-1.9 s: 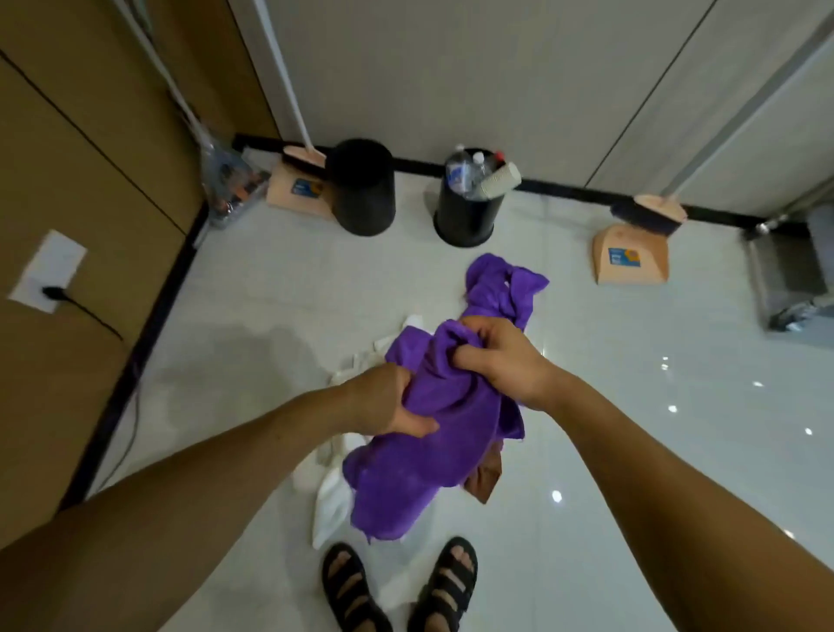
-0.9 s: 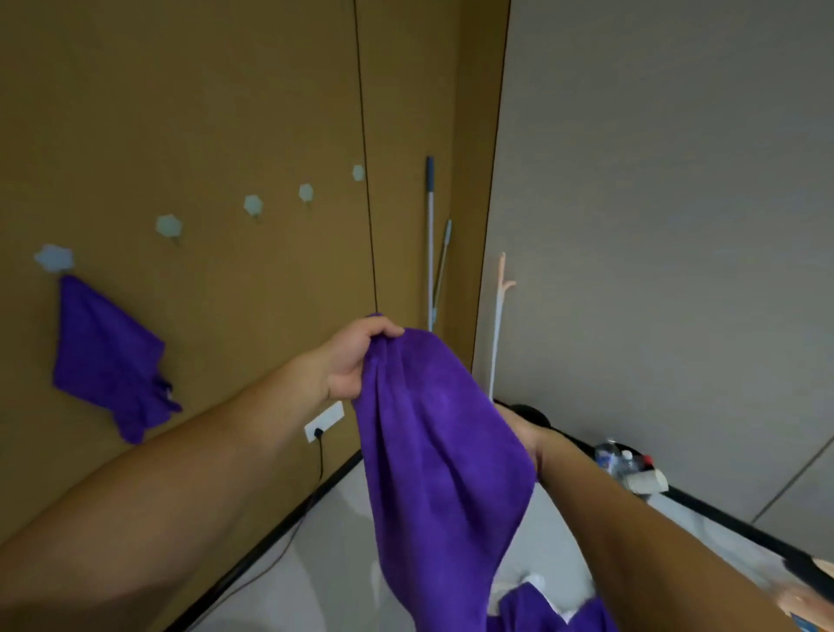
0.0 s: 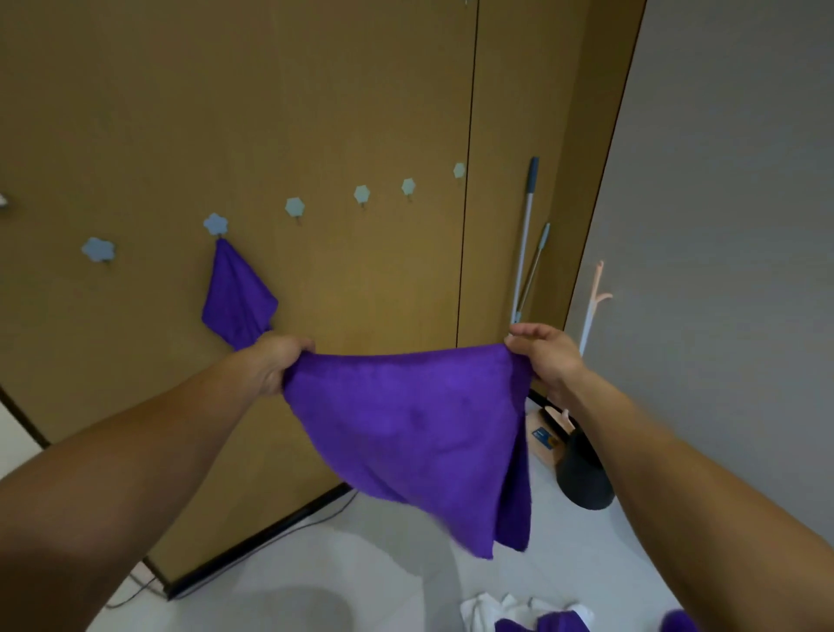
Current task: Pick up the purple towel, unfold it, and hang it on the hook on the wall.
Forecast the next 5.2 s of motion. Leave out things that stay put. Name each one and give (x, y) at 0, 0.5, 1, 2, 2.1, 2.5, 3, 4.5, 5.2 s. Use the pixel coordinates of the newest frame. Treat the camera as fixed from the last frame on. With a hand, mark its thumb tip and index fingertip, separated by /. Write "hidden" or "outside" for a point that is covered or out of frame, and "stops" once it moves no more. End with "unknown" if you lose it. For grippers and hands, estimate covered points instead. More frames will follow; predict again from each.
purple towel: (424, 427) (350, 412) (301, 398) (331, 381) (344, 368) (349, 411) (289, 355) (310, 225) (309, 226)
left hand: (312, 355)/(313, 351) (266, 333)/(278, 317) (222, 326)/(235, 311) (236, 304)/(231, 304) (241, 297)/(237, 292) (303, 287)/(299, 313) (301, 308)/(299, 313) (289, 229)/(290, 242) (299, 244)/(289, 237)
right hand: (503, 342)/(505, 333) (470, 362)/(475, 344) (445, 325)/(450, 319) (482, 274)/(469, 292) (487, 274)/(473, 281) (415, 352)/(417, 322) (373, 301)/(378, 296) (307, 222)/(312, 230) (312, 229)/(315, 229)

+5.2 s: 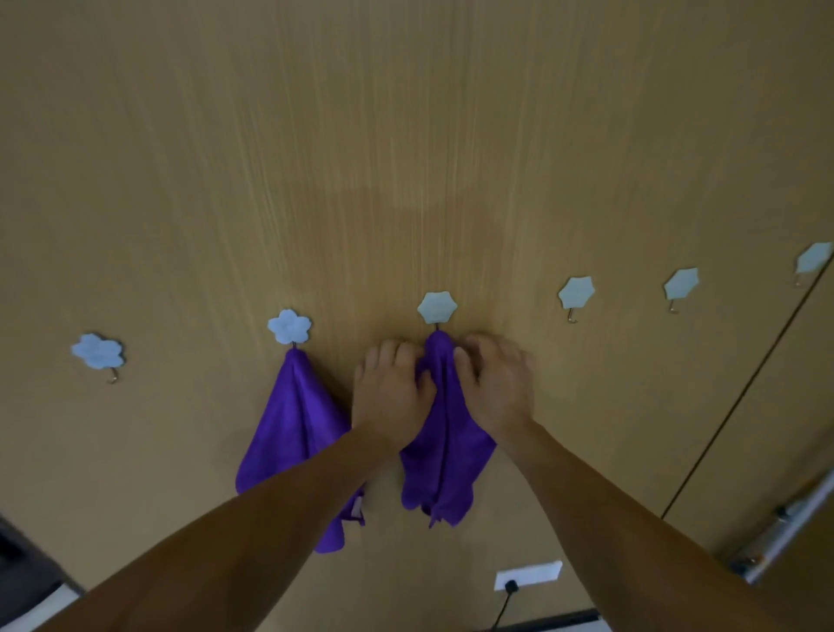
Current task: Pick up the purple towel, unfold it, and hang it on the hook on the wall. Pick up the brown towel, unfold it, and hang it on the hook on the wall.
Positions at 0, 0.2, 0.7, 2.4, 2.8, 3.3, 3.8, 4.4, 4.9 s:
left hand: (428, 376)/(413, 357) (447, 405)/(431, 359) (424, 425)/(410, 407) outside outside unknown
right hand: (460, 350)/(465, 343) (442, 386)/(451, 377) (459, 414)/(468, 406) outside outside unknown

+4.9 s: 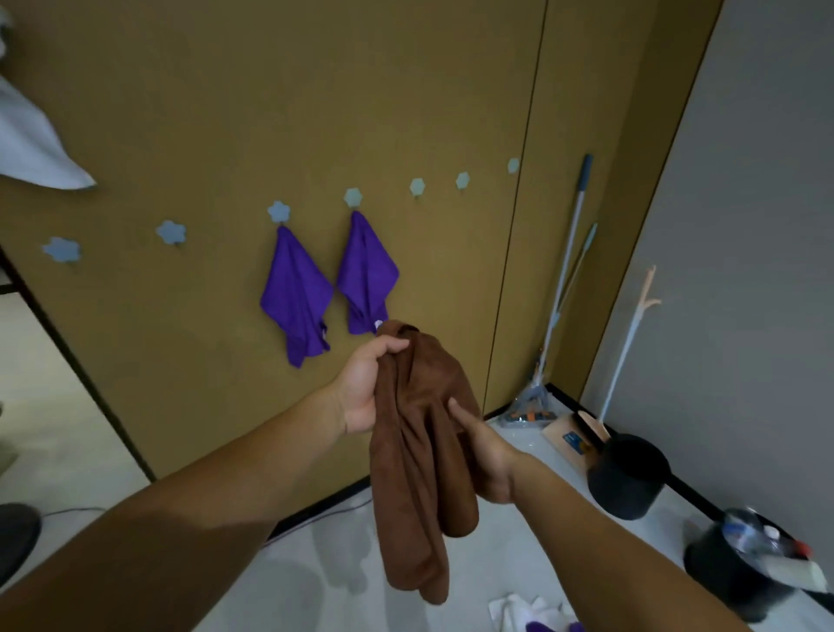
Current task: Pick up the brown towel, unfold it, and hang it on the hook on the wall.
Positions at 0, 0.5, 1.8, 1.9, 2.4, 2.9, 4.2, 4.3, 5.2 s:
brown towel: (420, 456) (329, 452) (302, 407) (303, 390) (291, 368) (299, 363) (274, 388) (263, 387) (157, 300)
left hand: (411, 348)/(438, 357) (263, 389)/(262, 392) (202, 343)/(199, 349) (192, 331)/(194, 336) (193, 300)/(198, 303) (189, 282)/(197, 292) (231, 321)/(227, 309) (229, 338)/(226, 339) (143, 241)/(143, 248)
right hand: (448, 397)/(421, 431) (386, 374)/(377, 387) (387, 321)/(400, 317) (396, 309)/(404, 304) (415, 297)/(408, 291) (425, 287)/(420, 281) (306, 305)/(318, 304) (292, 299)/(310, 302) (182, 244)/(191, 242)

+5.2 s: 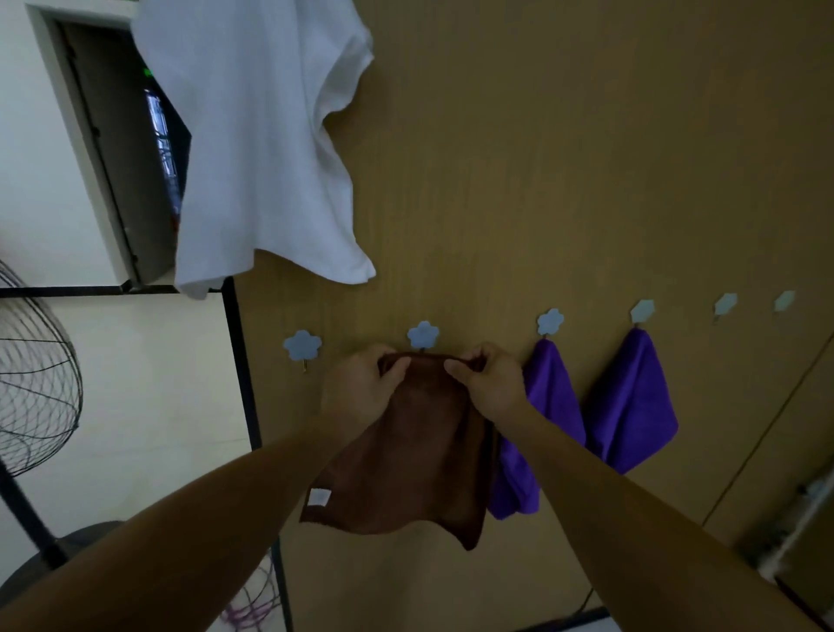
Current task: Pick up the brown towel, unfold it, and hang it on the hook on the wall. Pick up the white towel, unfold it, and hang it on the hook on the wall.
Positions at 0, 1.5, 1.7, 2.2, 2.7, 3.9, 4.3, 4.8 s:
brown towel: (410, 450) (421, 453) (424, 467) (428, 445) (428, 452) hidden hidden hidden
left hand: (406, 355)/(398, 360) (414, 405)/(413, 368) (403, 404)/(413, 401) (427, 390)/(416, 381) (425, 394)/(407, 365) outside outside outside
right hand: (446, 361)/(461, 363) (431, 404)/(425, 384) (445, 401)/(435, 395) (433, 397)/(439, 380) (443, 422)/(459, 398) outside outside outside

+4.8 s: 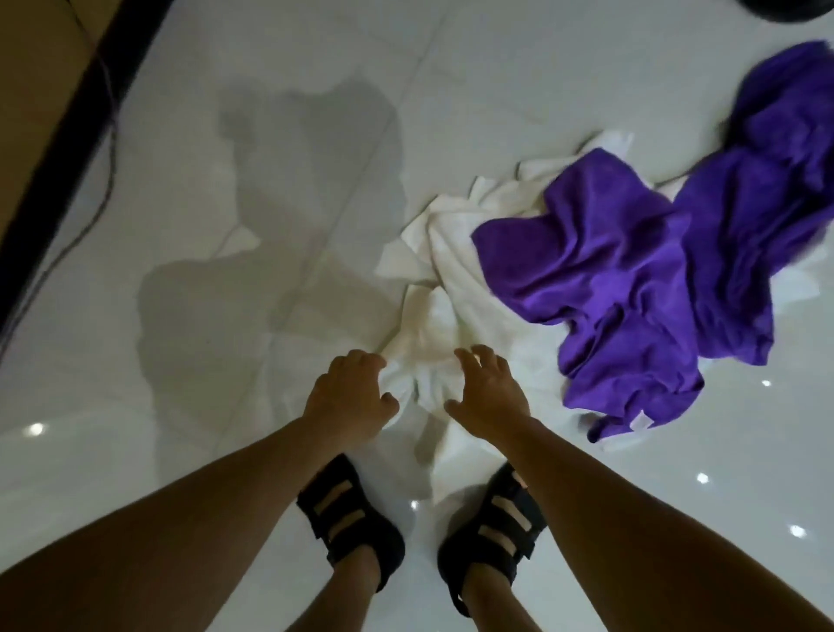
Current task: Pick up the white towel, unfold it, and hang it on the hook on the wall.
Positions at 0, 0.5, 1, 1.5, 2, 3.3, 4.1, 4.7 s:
left hand: (395, 390)/(384, 353) (355, 414)/(339, 368) unknown
right hand: (448, 401)/(461, 347) (433, 376)/(450, 360) unknown

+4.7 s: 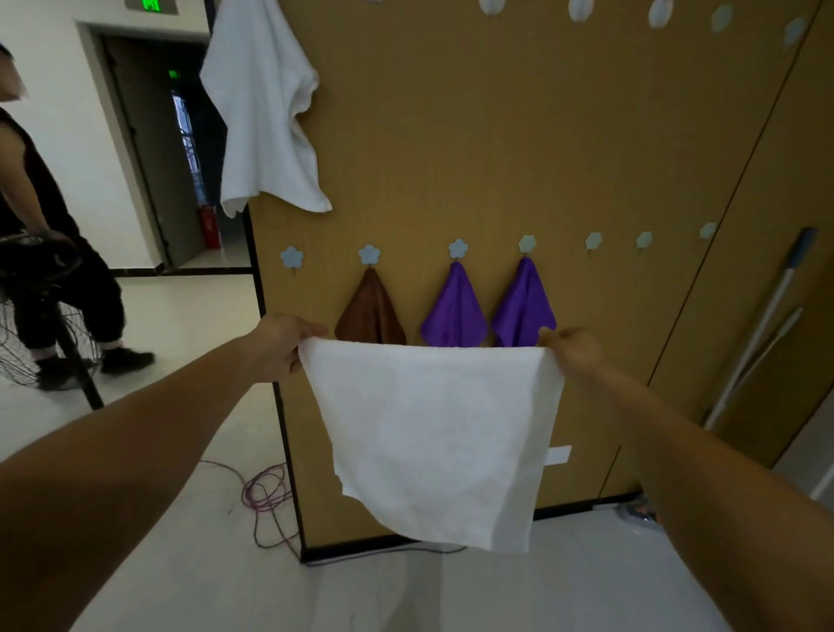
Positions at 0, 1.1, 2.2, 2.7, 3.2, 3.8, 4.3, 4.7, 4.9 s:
white towel: (437, 437) (370, 438) (302, 350) (294, 318) (293, 334) (286, 340) (293, 347) stops
left hand: (329, 334)/(326, 331) (324, 329)/(336, 325) (287, 285)/(282, 302) (279, 260)/(275, 274) (292, 287)/(291, 295) (299, 295)/(294, 279) (287, 314)/(292, 311) (292, 306)/(293, 305) (300, 307)/(294, 299)
right hand: (545, 329)/(543, 352) (414, 337)/(418, 336) (320, 291)/(333, 305) (306, 258)/(319, 270) (300, 282)/(310, 300) (297, 296)/(298, 279) (312, 311)/(309, 307) (306, 312)/(312, 301) (301, 311)/(314, 298)

